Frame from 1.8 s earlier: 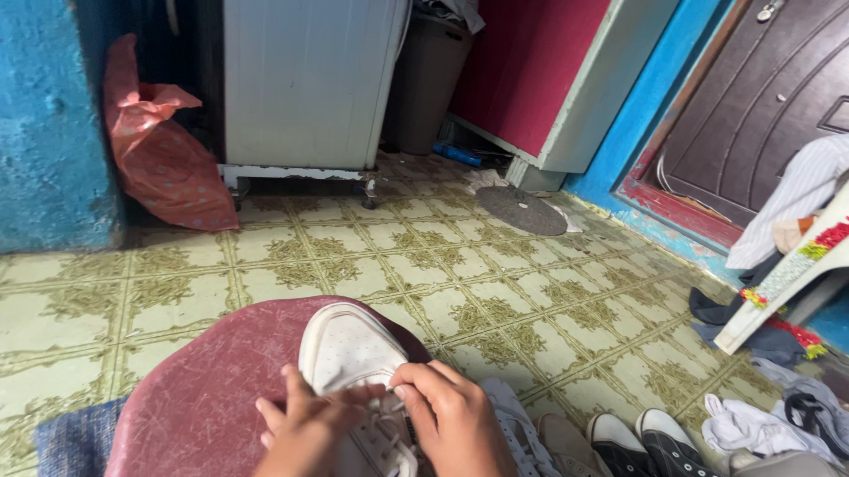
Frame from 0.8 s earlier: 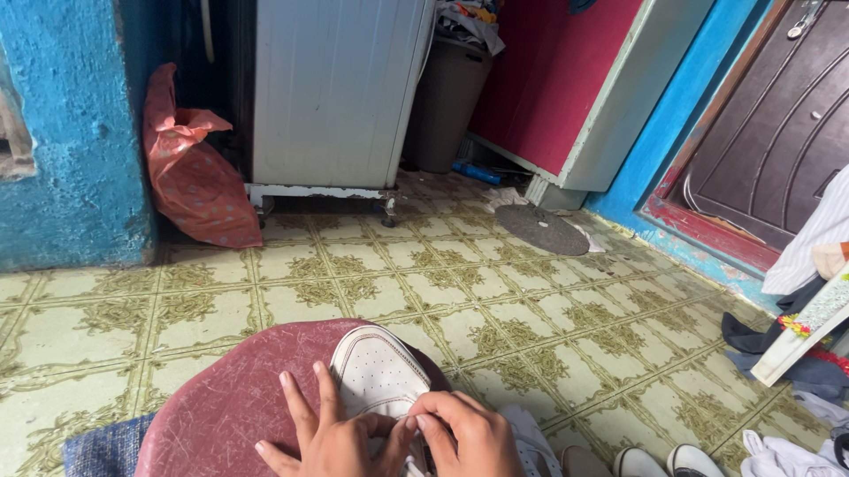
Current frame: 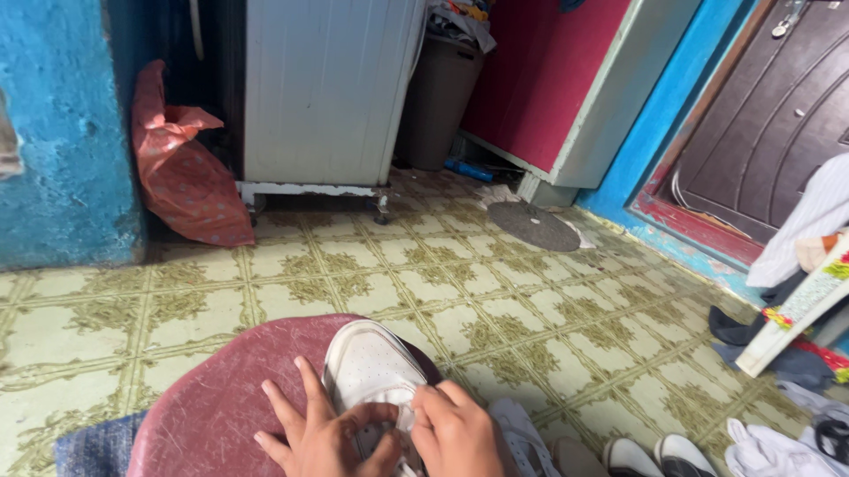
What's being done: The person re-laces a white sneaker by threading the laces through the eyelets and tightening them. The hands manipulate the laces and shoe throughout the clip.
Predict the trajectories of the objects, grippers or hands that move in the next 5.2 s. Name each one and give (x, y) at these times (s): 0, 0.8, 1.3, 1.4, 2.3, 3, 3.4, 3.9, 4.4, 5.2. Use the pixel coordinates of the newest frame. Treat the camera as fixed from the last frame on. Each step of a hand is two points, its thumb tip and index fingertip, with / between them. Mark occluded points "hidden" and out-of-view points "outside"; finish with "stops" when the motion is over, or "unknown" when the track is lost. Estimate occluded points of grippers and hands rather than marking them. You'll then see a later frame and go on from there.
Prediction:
white sneaker: (378, 397) (380, 421) (384, 423) (382, 424) (382, 424) (372, 452) (349, 431) (369, 423) (383, 433) (359, 400)
white shoelace: (405, 421) outside outside outside outside outside (443, 397) outside outside hidden
left hand: (394, 447)/(382, 404) (403, 434)/(386, 399) (402, 439)/(389, 400) (401, 440)/(390, 399) (384, 435)/(388, 405) (366, 429)/(355, 382) (359, 435)/(350, 384) (366, 433)/(376, 398) (368, 418)/(371, 395) (362, 439)/(374, 413)
right hand: (419, 411)/(413, 396) (423, 412)/(418, 401) (416, 401)/(419, 403) (415, 401)/(416, 404) (412, 408)/(406, 405) (387, 400)/(386, 386) (374, 395)/(389, 369) (399, 391)/(393, 360) (397, 420)/(404, 376) (403, 430)/(414, 388)

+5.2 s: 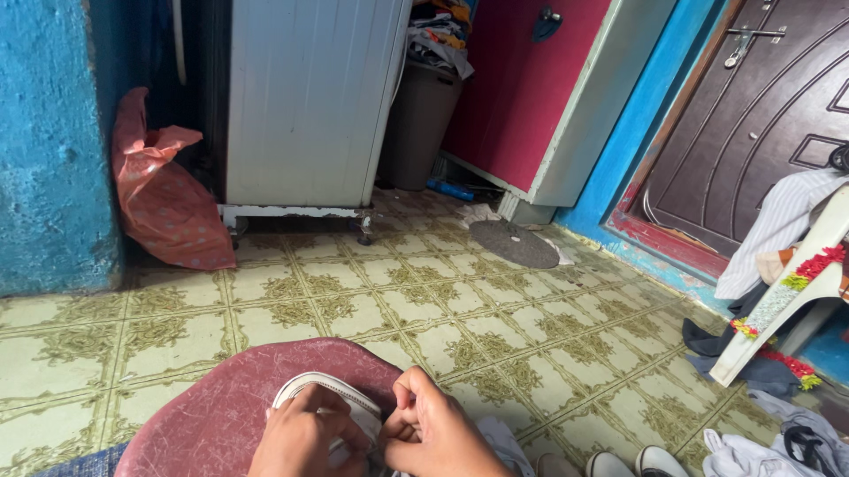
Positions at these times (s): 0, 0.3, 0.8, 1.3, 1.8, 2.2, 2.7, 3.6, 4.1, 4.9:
white sneaker: (348, 424) (346, 416) (343, 421) (372, 452) outside outside (361, 466) (353, 449) (357, 456) (353, 459)
white shoelace: hidden hidden hidden outside outside outside outside outside (337, 421) (347, 398)
left hand: (351, 464)/(362, 437) (348, 470)/(361, 445) (350, 446)/(343, 430) (359, 470)/(366, 435) outside/(362, 449) outside/(348, 442) (343, 468)/(343, 445) (341, 474)/(340, 460) (307, 431)/(284, 427) (339, 423)/(327, 413)
right hand: (392, 453)/(402, 410) (388, 450)/(400, 413) (382, 446)/(399, 420) (380, 459)/(407, 428) (386, 458)/(409, 431) (375, 469)/(393, 425) (398, 456)/(362, 412) (375, 462)/(375, 421) (382, 420)/(375, 413) (352, 403)/(356, 385)

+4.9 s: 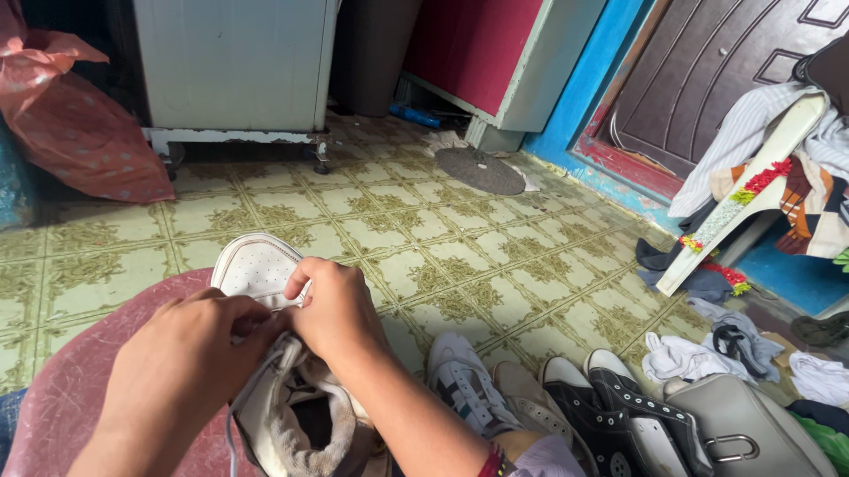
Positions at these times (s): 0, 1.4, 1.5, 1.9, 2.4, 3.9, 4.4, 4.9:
white sneaker: (292, 364) (271, 353) (268, 353) (267, 350) (260, 350) (272, 335) (268, 341) (278, 337)
white shoelace: (281, 307) (198, 301) (188, 303) (155, 301) (195, 280) (271, 297) (276, 317) (267, 350)
left hand: (272, 331)/(261, 323) (87, 300)/(98, 296) (52, 286)/(60, 291) (50, 285)/(53, 288) (172, 277)/(164, 272) (240, 341)/(256, 311) (244, 319)/(254, 292) (233, 318)/(251, 282)
right hand: (288, 312)/(291, 295) (287, 313)/(287, 298) (284, 311)/(286, 300) (278, 314)/(277, 304) (218, 306)/(199, 257) (275, 296)/(267, 287) (271, 320)/(269, 311) (271, 324)/(260, 314)

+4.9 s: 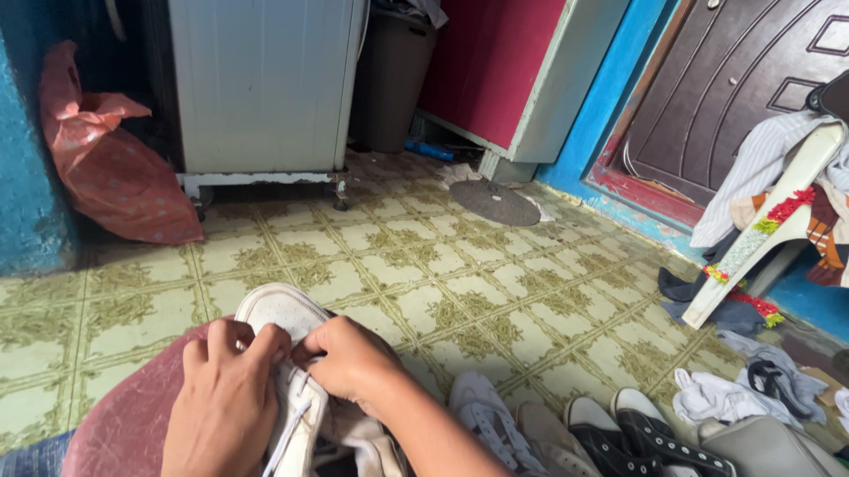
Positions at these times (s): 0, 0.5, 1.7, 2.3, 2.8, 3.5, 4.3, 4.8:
white sneaker: (308, 391) (320, 409) (317, 402) (313, 396) (315, 407) (320, 404) (310, 411) (314, 407)
white shoelace: (297, 404) (301, 417) (296, 406) (301, 401) (287, 409) (292, 395) (278, 404) (285, 396)
left hand: (266, 374)/(284, 337) (272, 376)/(288, 346) (274, 350)/(276, 335) (273, 358)/(271, 336) (272, 393)/(262, 378) (270, 393)/(270, 376) stops
right hand: (301, 377)/(290, 366) (315, 374)/(302, 367) (314, 360)/(294, 354) (320, 365)/(296, 360) (302, 370)/(289, 361) (309, 361)/(291, 351) (297, 371)/(289, 355) (311, 368)/(282, 362)

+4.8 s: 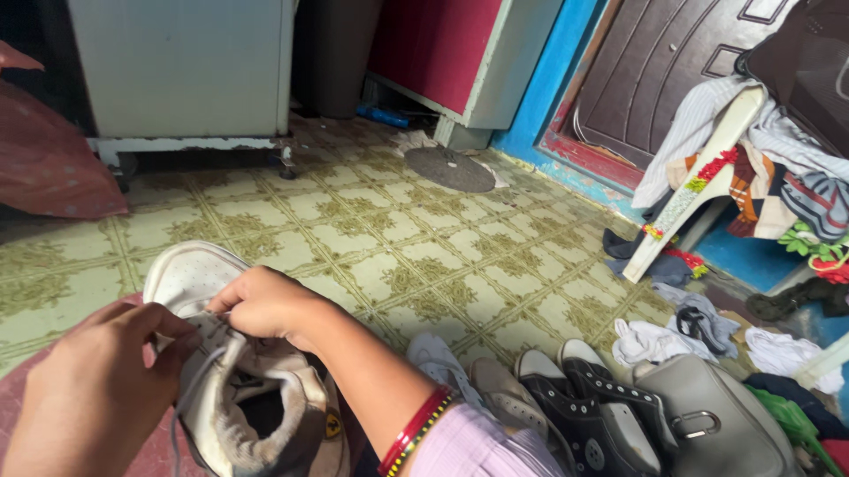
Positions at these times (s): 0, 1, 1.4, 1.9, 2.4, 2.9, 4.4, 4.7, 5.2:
white sneaker: (239, 364) (228, 323) (230, 327) (231, 342) (236, 339) (259, 357) (252, 386) (251, 414) (229, 432)
white shoelace: (206, 355) hidden hidden (251, 365) (239, 353) (232, 356) (214, 335) (146, 299) (153, 269)
left hand: (188, 353)/(181, 332) (198, 357)/(202, 335) (211, 357)/(209, 339) (220, 379)/(208, 357) (223, 373)/(203, 344) (224, 362)/(204, 340) (163, 284)/(140, 298) (25, 218)/(57, 236) (115, 248)/(119, 228)
right hand: (237, 327)/(204, 322) (254, 350)/(233, 343) (265, 359)/(240, 352) (269, 364)/(234, 355) (260, 355)/(235, 344) (267, 347)/(238, 327) (254, 330)/(243, 319) (192, 340)/(172, 303) (158, 287)/(146, 310)

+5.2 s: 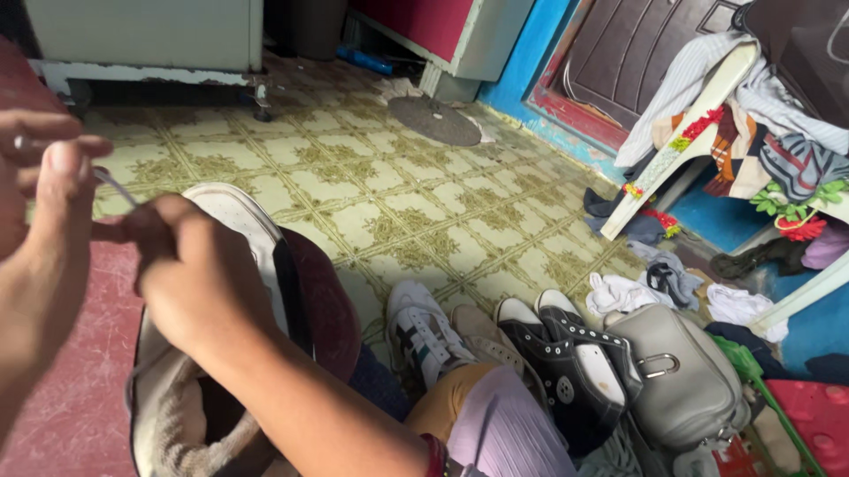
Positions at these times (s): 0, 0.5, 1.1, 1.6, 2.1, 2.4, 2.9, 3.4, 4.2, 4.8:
white sneaker: (212, 364) (231, 340) (237, 326) (242, 312) (217, 295) (120, 265) (120, 265) (120, 265) (120, 265) (139, 280)
white shoelace: (122, 192) (149, 142) (134, 126) (238, 249) (247, 236) (212, 283) (119, 241) (200, 344) (76, 333) (162, 324)
left hand: (77, 163)/(80, 145) (238, 348)/(152, 172) (284, 308)/(171, 228) (203, 296)/(184, 282) (149, 304)/(184, 280) (114, 241)/(140, 237) (47, 213)/(104, 223) (29, 202)/(70, 201) (35, 233)/(47, 223) (133, 298)/(141, 284)
right hand: (129, 212)/(117, 238) (154, 150)/(145, 181) (152, 129)/(143, 165) (225, 130)/(213, 167) (218, 144)/(206, 161) (124, 189)/(154, 188) (63, 223)/(87, 220) (37, 161)/(47, 159) (175, 221)/(186, 226) (172, 304)/(224, 292)

